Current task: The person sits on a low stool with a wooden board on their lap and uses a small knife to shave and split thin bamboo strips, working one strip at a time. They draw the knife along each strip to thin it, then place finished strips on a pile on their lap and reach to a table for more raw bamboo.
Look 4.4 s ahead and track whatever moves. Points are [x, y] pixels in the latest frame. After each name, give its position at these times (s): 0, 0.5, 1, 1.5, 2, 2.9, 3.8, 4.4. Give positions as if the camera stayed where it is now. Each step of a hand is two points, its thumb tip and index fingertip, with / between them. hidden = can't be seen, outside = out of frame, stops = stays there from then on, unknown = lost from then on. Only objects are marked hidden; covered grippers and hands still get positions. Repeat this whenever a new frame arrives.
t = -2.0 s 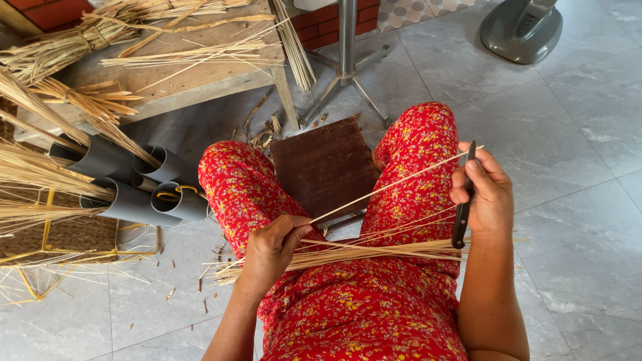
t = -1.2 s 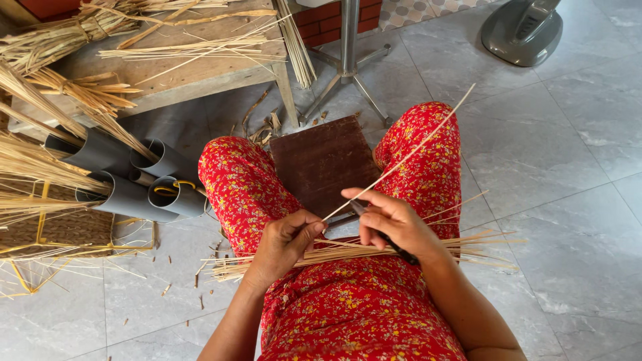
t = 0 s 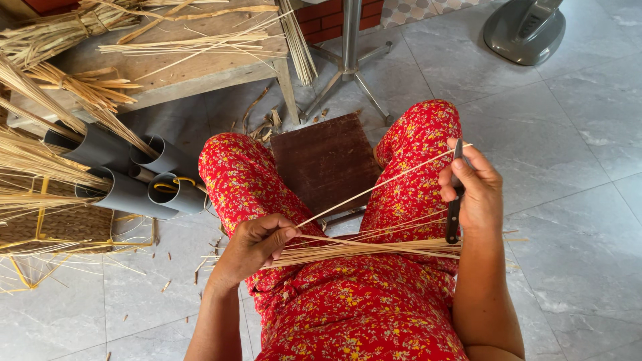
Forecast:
small black-handled knife: [455, 193] [483, 188] [423, 208] [430, 207] [452, 204] [448, 203] [431, 191] [429, 192]
thin bamboo strip: [381, 186] [290, 146] [386, 192] [391, 207] [335, 181] [272, 144] [347, 105] [353, 111]
left hand: [290, 230]/[296, 235] [256, 204]/[262, 206] [318, 236]/[316, 225] [313, 239]/[310, 231] [264, 236]/[262, 229] [214, 230]/[221, 221] [284, 167]/[291, 165] [287, 172]/[294, 170]
right hand: [455, 160]/[452, 143] [493, 158]/[485, 148] [408, 187]/[394, 180] [417, 185]/[404, 176] [442, 181]/[429, 170] [447, 174]/[427, 164] [432, 159]/[419, 152] [429, 159]/[416, 151]

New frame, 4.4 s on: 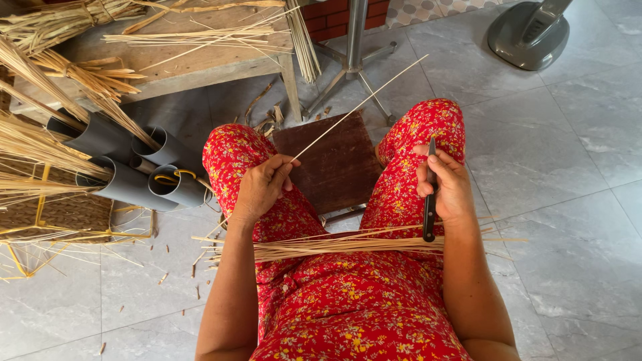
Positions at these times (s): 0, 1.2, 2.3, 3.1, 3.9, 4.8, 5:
small black-handled knife: [430, 190] [431, 190] [430, 190] [430, 190] [429, 190] [407, 198] [374, 203]
thin bamboo strip: [358, 106] [356, 106] [357, 107] [357, 107] [354, 105] [360, 98] [401, 115]
left hand: [290, 165]/[297, 164] [290, 165]/[297, 165] [291, 166]/[298, 165] [291, 166]/[298, 166] [291, 166]/[298, 164] [300, 175]/[309, 165] [316, 187]/[326, 184]
right hand: [432, 157]/[419, 149] [432, 157]/[419, 150] [432, 156]/[418, 150] [431, 157]/[417, 151] [432, 157]/[418, 151] [399, 170]/[383, 154] [360, 180]/[346, 156]

